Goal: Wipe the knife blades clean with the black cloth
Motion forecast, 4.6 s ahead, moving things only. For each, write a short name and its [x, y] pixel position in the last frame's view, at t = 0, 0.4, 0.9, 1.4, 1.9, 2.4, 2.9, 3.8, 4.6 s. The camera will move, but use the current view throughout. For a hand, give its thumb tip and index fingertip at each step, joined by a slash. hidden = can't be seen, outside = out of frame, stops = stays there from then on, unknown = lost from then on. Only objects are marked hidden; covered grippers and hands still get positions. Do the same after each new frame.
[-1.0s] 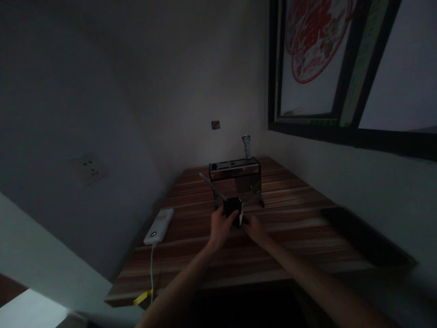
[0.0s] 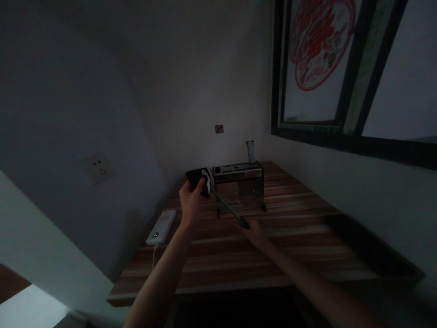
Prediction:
black cloth with white edge: [199, 179] [217, 190] [239, 211] [237, 210] [220, 195] [201, 176] [215, 186] [238, 212] [213, 193]
honing steel with black handle: [231, 210] [233, 209] [230, 198] [228, 199] [233, 209] [231, 209] [233, 208] [228, 200] [231, 209]
left hand: [203, 179]/[203, 178] [222, 191]/[220, 189] [244, 215]/[240, 208] [241, 213]/[239, 209] [225, 197]/[223, 196] [205, 176]/[204, 176] [221, 188]/[218, 186] [242, 215]/[239, 212] [217, 194]/[215, 192]

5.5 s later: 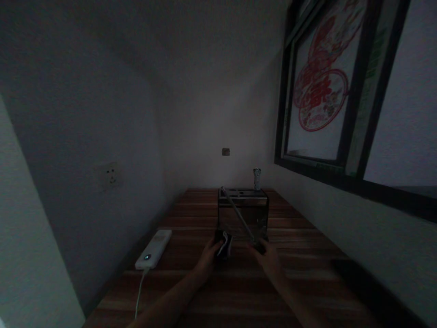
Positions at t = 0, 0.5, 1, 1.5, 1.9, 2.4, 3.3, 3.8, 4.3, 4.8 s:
black cloth with white edge: [223, 242] [227, 250] [233, 261] stops
honing steel with black handle: [243, 222] [255, 167] [256, 157] [256, 160] [256, 160] [250, 159] [248, 160] [242, 179] [242, 184] [240, 190]
left hand: [224, 239]/[223, 234] [219, 234]/[226, 231] [229, 249]/[235, 237] [220, 237]/[223, 228] [215, 229]/[215, 215] [215, 229]/[214, 214] [216, 230]/[214, 215] stops
right hand: [248, 243]/[250, 241] [274, 176]/[278, 171] [264, 140]/[270, 136] [263, 141]/[266, 141] [260, 141]/[265, 141] [251, 142]/[255, 142] [245, 144]/[245, 143] [242, 164]/[244, 166] [242, 177]/[244, 179] [241, 185]/[243, 186]

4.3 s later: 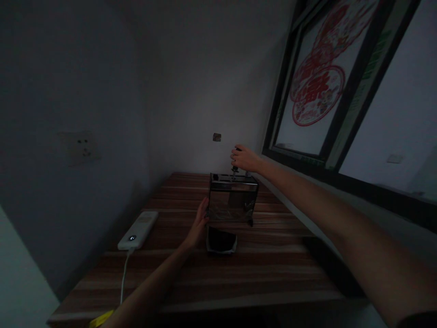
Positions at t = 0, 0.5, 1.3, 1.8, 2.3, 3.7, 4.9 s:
steel cleaver: [247, 174] [247, 174] [247, 174] [247, 174] [247, 174] [249, 172] [241, 165]
left hand: [208, 215]/[206, 199] [208, 215]/[204, 198] [208, 216]/[204, 199] [208, 217]/[205, 199] [210, 218]/[207, 201] [261, 170]/[268, 172] [247, 150]/[247, 153]
right hand: [235, 163]/[237, 166] [233, 171]/[235, 173] [235, 171]/[234, 174] [234, 171]/[233, 173] [235, 205]/[229, 201] [230, 229]/[227, 218] [227, 228]/[225, 217]

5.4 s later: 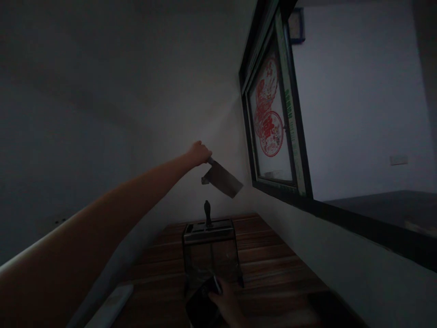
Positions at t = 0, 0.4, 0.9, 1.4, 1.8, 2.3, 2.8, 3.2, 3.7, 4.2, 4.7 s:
black cloth with white edge: [203, 302] [210, 291] [239, 274] [243, 268] [252, 253] [204, 228] [205, 228] [204, 231] [201, 282] [203, 268] [205, 229]
steel cleaver: [221, 178] [224, 180] [218, 268] [214, 261] [211, 258] [209, 265] [207, 263] [206, 265] [211, 248] [210, 241] [209, 262]
left hand: [206, 163]/[207, 158] [204, 201]/[201, 202] [210, 312]/[208, 299] [210, 295]/[208, 298] [209, 290]/[210, 291] [209, 288]/[209, 291] [209, 288]/[208, 292] [209, 288]/[207, 292] [207, 296]/[207, 285] [207, 292]/[209, 284] [209, 293]/[208, 292]
right hand: [209, 295]/[211, 277] [216, 279]/[219, 266] [233, 266]/[234, 258] [247, 262]/[250, 252] [260, 247]/[266, 242] [209, 236]/[202, 228] [206, 246]/[197, 229] [204, 251]/[194, 235] [198, 311]/[187, 288] [199, 291]/[190, 271] [201, 243]/[195, 228]

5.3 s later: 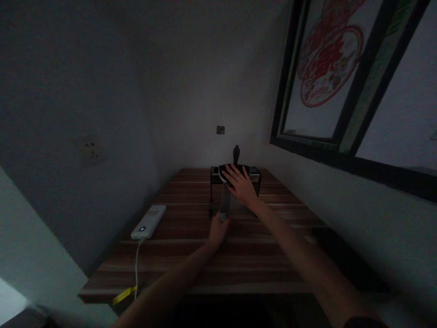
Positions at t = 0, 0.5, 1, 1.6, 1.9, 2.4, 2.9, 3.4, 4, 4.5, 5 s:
black cloth with white edge: [234, 172] [231, 200] [230, 210] [233, 183] [235, 170] [235, 172] [233, 198] [232, 209] [233, 188] [234, 170] [233, 175]
steel cleaver: [230, 199] [234, 182] [234, 188] [229, 202] [231, 197] [232, 198] [234, 180] [234, 186] [234, 174] [231, 197] [230, 199]
right hand: [227, 185]/[222, 171] [228, 216]/[219, 202] [226, 226]/[218, 212] [228, 196]/[222, 182] [229, 182]/[224, 168] [228, 184]/[224, 170] [229, 214]/[222, 198] [230, 225]/[221, 211] [228, 202]/[222, 188] [227, 180]/[223, 167] [226, 188]/[222, 174]

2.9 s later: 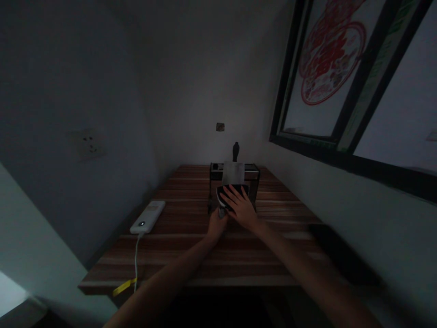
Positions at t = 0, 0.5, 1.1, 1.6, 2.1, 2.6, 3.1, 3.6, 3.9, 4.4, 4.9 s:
black cloth with white edge: [232, 194] [231, 205] [232, 184] [234, 166] [232, 172] [229, 200] [228, 207] [231, 182] [234, 168] [233, 169] [232, 193]
steel cleaver: [234, 177] [233, 183] [233, 171] [230, 194] [229, 195] [233, 181] [233, 185] [233, 170] [231, 195] [231, 195] [234, 176]
right hand: [228, 210]/[221, 195] [228, 221]/[220, 207] [227, 198]/[221, 185] [227, 177]/[223, 163] [226, 184]/[221, 170] [224, 214]/[217, 200] [222, 223]/[216, 208] unknown

